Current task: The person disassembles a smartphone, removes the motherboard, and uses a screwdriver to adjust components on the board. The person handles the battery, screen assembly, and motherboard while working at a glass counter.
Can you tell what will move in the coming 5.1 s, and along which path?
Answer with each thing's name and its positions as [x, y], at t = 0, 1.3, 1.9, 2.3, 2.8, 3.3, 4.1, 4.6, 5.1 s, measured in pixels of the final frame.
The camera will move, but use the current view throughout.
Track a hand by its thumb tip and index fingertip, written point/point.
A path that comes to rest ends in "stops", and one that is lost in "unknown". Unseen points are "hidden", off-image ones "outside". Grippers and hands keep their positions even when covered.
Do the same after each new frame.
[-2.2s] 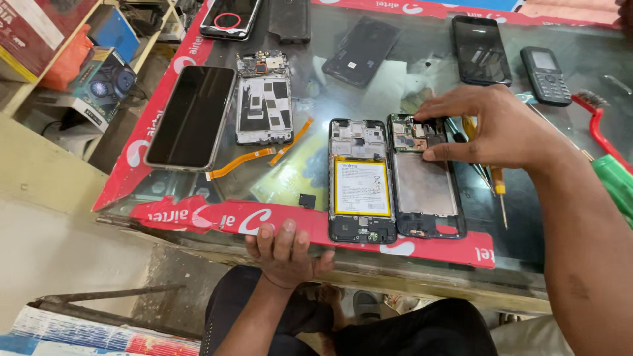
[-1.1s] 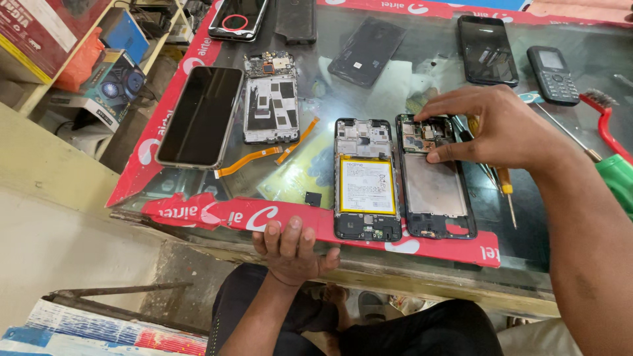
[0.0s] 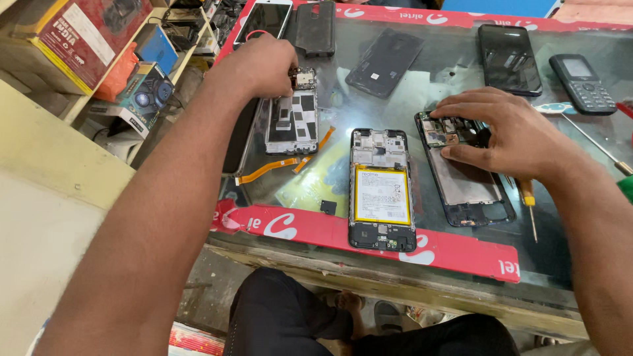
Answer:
small phone motherboard: [300, 78] [381, 171] [357, 184] [355, 183] [337, 188] [328, 192] [322, 201] [331, 200] [332, 205]
black phone frame with green board and silver plate: [463, 169] [458, 195] [445, 205] [402, 183] stops
left hand: [281, 92]/[285, 78] [367, 188]/[367, 155] [327, 153]/[341, 141] [329, 196]/[343, 178] [307, 209]/[322, 198] [298, 213]/[311, 205] [304, 224]/[303, 201] [314, 220]/[305, 209] [291, 214]/[302, 186]
right hand: [447, 154]/[438, 115] [443, 179]/[435, 136] [430, 187]/[421, 142] [424, 160]/[416, 129] [382, 230]/[350, 205] [378, 230]/[349, 204] [353, 249]/[343, 234] [349, 247]/[351, 237] [376, 243]/[368, 222]

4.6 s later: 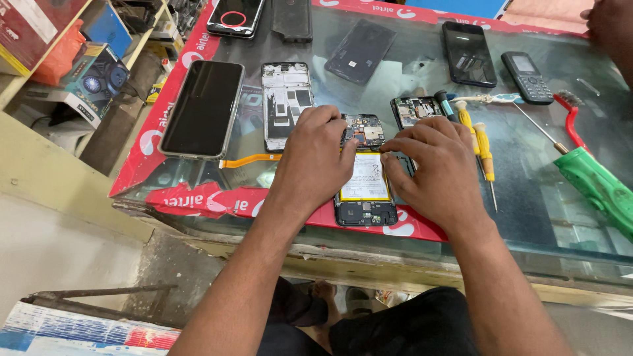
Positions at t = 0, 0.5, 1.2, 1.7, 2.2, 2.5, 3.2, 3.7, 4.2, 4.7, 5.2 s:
small phone motherboard: [362, 131] [363, 133] [372, 135] [376, 132] [366, 117] [370, 118] [373, 120] [370, 125] [363, 112] [365, 117] [369, 128]
left hand: [355, 140]/[345, 134] [336, 136]/[344, 113] [347, 142]/[359, 114] [353, 139]/[358, 128] [345, 130]/[343, 121] [343, 132]/[340, 124] [338, 131]/[336, 111] [347, 130]/[334, 117] [341, 129]/[340, 104] [351, 135]/[349, 99] [351, 140]/[350, 100]
right hand: [386, 158]/[386, 150] [407, 153]/[401, 136] [417, 160]/[405, 141] [406, 158]/[402, 149] [386, 165]/[380, 148] [392, 163]/[388, 149] [399, 141]/[411, 123] [390, 142]/[398, 129] [370, 155]/[362, 141] [364, 156]/[381, 119] [385, 141]/[401, 107]

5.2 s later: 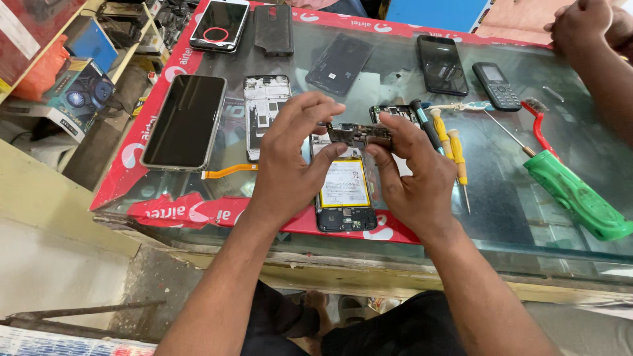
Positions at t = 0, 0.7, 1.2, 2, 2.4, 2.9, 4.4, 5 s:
small phone motherboard: [357, 134] [326, 108] [333, 134] [334, 136] [335, 137] stops
left hand: [340, 146]/[338, 108] [305, 123]/[301, 100] [315, 141]/[317, 128] [307, 143]/[320, 131] [307, 138]/[317, 129] [315, 148]/[316, 134] [317, 153]/[321, 132] [313, 146]/[321, 131]
right hand: [372, 147]/[386, 114] [377, 143]/[369, 128] [362, 165]/[346, 151] [359, 159]/[351, 151] [361, 160]/[352, 152] [363, 161]/[352, 153] [364, 167]/[350, 155] [363, 168]/[347, 156]

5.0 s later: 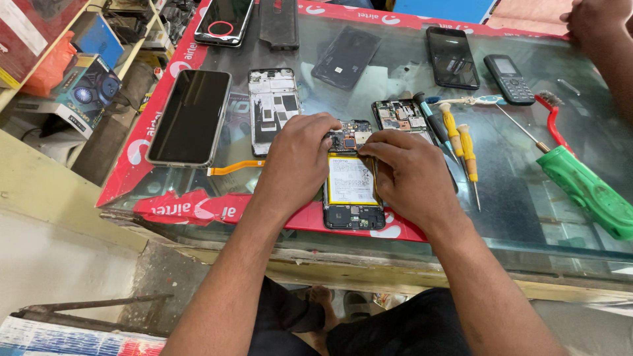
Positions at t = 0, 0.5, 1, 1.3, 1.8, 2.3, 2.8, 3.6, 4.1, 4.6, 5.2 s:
small phone motherboard: [349, 135] [347, 136] [348, 139] [350, 141] [370, 147] [366, 146] [362, 148] [269, 111] [242, 108] [245, 111] [242, 113]
yellow screwdriver: [470, 162] [470, 162] [470, 162] [470, 162] [470, 162] [470, 162] [470, 162] [470, 162] [470, 162] [470, 162] [504, 157]
left hand: [328, 139]/[337, 124] [314, 135]/[326, 122] [327, 143]/[332, 122] [337, 153]/[339, 129] [354, 156]/[359, 138] [357, 160]/[355, 134] [350, 159]/[349, 130] [264, 147]/[253, 138] [242, 138]/[231, 135] [244, 142]/[236, 140] [243, 145]/[234, 143]
right hand: [378, 162]/[362, 150] [380, 162]/[362, 150] [405, 152]/[387, 128] [423, 144]/[412, 128] [481, 172]/[479, 167] [468, 185]/[461, 176] [466, 186]/[458, 176] [464, 181]/[457, 171] [483, 169]/[479, 161] [467, 172]/[466, 162] [467, 172]/[478, 169]

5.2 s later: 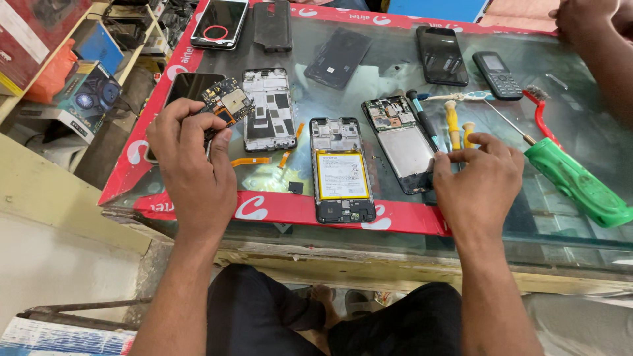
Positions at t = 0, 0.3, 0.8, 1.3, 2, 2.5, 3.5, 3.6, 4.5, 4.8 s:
small phone motherboard: [226, 102] [227, 103] [226, 102] [225, 99] [224, 101] [270, 67] [276, 80] [276, 79] [275, 84] [273, 86]
left hand: [228, 132]/[220, 130] [228, 133]/[220, 133] [226, 132]/[220, 133] [225, 130]/[218, 131] [222, 130]/[214, 123] [264, 77]/[255, 68] [269, 90]/[266, 73] [269, 89]/[266, 63] [256, 91]/[265, 80] [259, 91]/[260, 81]
right hand: [441, 156]/[451, 153] [416, 155]/[421, 131] [380, 138]/[371, 113] [383, 137]/[379, 120] [411, 143]/[403, 135] [403, 139]/[400, 122] [404, 142]/[399, 128] stops

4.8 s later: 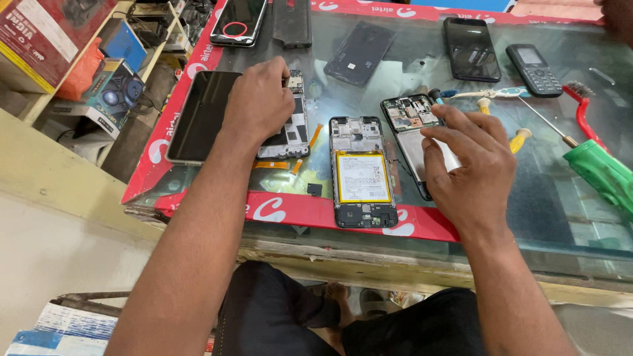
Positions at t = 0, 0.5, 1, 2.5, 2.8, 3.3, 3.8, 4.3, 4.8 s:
white phone frame with black patches: [289, 120] [287, 124] [288, 122] [281, 124] [283, 124] [278, 129] [278, 129] [280, 130] [283, 135]
left hand: [279, 88]/[281, 77] [289, 88]/[287, 76] [284, 90]/[289, 70] [267, 79]/[275, 56] [290, 90]/[294, 72] [295, 90]/[294, 79] [297, 89]/[294, 77] [279, 80]/[293, 66] [269, 78]/[280, 60]
right hand: [431, 143]/[427, 133] [430, 143]/[426, 134] [430, 142]/[427, 132] [430, 144]/[425, 135] [430, 143]/[426, 133] [466, 135]/[465, 117] [457, 136]/[457, 116] [453, 137]/[456, 120] [453, 140]/[456, 123]

